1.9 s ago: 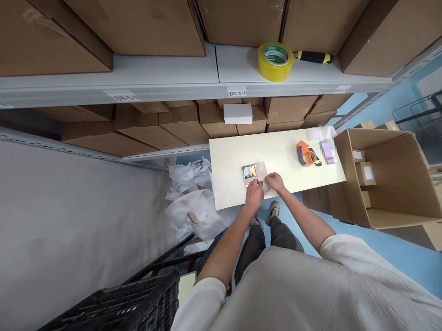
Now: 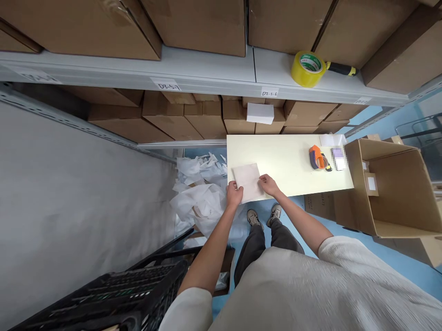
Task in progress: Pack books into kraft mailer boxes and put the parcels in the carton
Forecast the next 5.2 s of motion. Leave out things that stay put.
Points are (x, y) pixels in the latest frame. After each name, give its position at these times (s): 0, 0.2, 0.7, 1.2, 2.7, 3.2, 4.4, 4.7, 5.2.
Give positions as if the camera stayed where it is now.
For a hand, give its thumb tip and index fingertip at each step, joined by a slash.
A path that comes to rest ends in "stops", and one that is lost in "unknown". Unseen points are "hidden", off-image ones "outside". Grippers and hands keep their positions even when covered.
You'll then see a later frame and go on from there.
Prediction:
small book in pale pink wrapping: (247, 181) (247, 181) (252, 179) (273, 166) (281, 161) stops
black and yellow utility knife: (326, 163) (326, 163) (326, 163) (326, 163) (326, 156) (314, 151) (272, 163) (274, 170) (276, 184)
left hand: (240, 188)/(237, 183) (240, 188)/(236, 182) (245, 187)/(243, 181) (266, 175)/(266, 166) (291, 175)/(292, 170) (283, 175)/(285, 169) (252, 186)/(254, 177) (253, 186)/(254, 177) (257, 189)/(257, 179)
right hand: (260, 181)/(260, 180) (260, 181)/(260, 179) (263, 181)/(263, 178) (282, 171)/(282, 168) (330, 164)/(328, 159) (314, 156)/(311, 155) (272, 166)/(274, 166) (274, 175)/(276, 175) (277, 189)/(278, 188)

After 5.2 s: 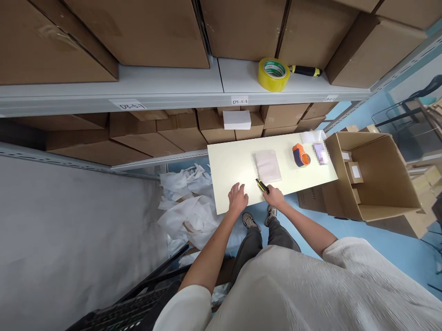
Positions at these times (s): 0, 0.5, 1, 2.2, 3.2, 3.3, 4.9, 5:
black and yellow utility knife: (263, 187) (265, 192) (269, 178) (316, 90) (309, 81) stops
left hand: (244, 195)/(244, 185) (244, 199)/(245, 189) (246, 196)/(247, 187) (268, 167)/(267, 160) stops
right hand: (264, 192)/(266, 191) (266, 196)/(268, 195) (270, 181)/(269, 181) (319, 100)/(317, 93) (304, 111)/(296, 107) (300, 119)/(292, 115) (277, 170)/(276, 166) (277, 170)/(276, 166)

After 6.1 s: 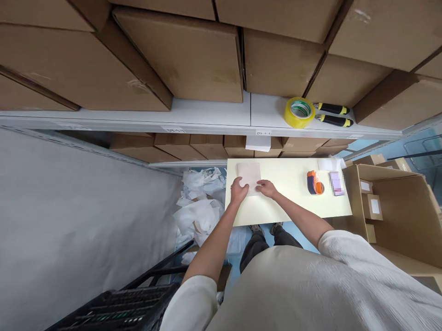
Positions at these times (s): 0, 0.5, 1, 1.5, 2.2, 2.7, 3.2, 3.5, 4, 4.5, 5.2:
small book in pale pink wrapping: (249, 177) (239, 173) (238, 175) (243, 176) stops
left hand: (246, 185)/(242, 177) (236, 182)/(235, 174) (240, 187)/(238, 177) (245, 197)/(244, 186) (245, 256)/(237, 242) outside outside unknown
right hand: (257, 187)/(256, 183) (245, 184)/(246, 180) (251, 184)/(250, 179) (258, 191)/(256, 183) (250, 234)/(243, 228) outside outside outside outside unknown

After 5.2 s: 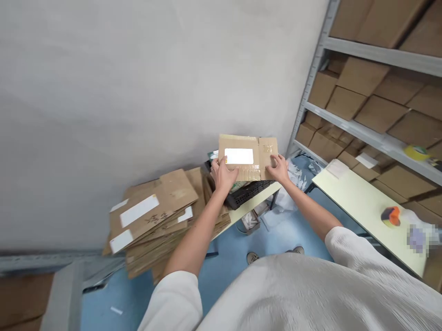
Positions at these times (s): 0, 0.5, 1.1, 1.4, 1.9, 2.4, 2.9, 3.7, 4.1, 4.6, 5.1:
kraft mailer box with white label: (248, 158) (320, 161) (356, 177) (358, 180) (352, 189) (351, 192) (348, 191) (368, 173) (368, 176) (366, 179) (365, 181)
left hand: (237, 168)/(226, 157) (310, 167)/(305, 157) (343, 177)/(342, 169) (344, 179)/(344, 173) (339, 185)/(339, 181) (343, 180)/(343, 178) (342, 181)/(341, 178) (356, 166)/(354, 161) (355, 172)/(355, 166) (356, 171)/(354, 171) (356, 174)/(356, 177)
right hand: (268, 167)/(271, 157) (337, 172)/(339, 165) (372, 191)/(374, 187) (371, 195)/(375, 193) (365, 202)/(368, 202) (361, 194)/(366, 196) (357, 193)/(365, 194) (383, 182)/(403, 178) (386, 185)/(392, 180) (383, 182)/(383, 181) (378, 185)/(375, 184)

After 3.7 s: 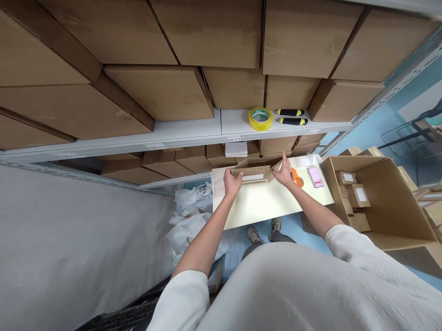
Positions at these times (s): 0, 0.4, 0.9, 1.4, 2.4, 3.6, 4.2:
kraft mailer box with white label: (256, 172) (260, 177) (260, 183) stops
orange and blue tape dispenser: (296, 178) (296, 178) (296, 178) (296, 178) (296, 178) (293, 177) (282, 167)
left hand: (240, 173)/(234, 167) (246, 185)/(240, 177) (246, 185)/(244, 184) (249, 188)/(252, 188) (248, 187)/(245, 183) (251, 193)/(252, 187) (250, 192)/(254, 187)
right hand: (274, 170)/(283, 151) (278, 173)/(278, 159) (275, 172)/(273, 166) (274, 178)/(271, 175) (275, 184)/(272, 177) (292, 185)/(293, 183) (290, 173)/(290, 172)

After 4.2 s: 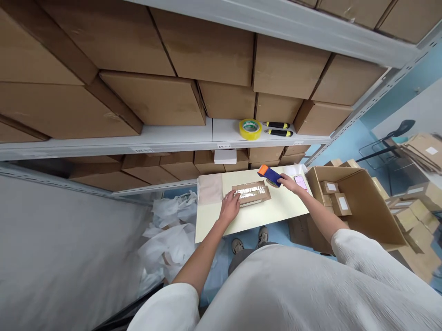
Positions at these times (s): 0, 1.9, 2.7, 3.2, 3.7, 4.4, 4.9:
orange and blue tape dispenser: (270, 176) (249, 188) (254, 187) (252, 188) stops
left hand: (238, 201)/(241, 195) (235, 189)/(227, 183) unknown
right hand: (277, 181)/(277, 181) (258, 198)/(260, 188) (267, 191)/(264, 186) (265, 191)/(262, 185) (264, 190)/(260, 185) (265, 191)/(260, 185) (264, 191)/(254, 183)

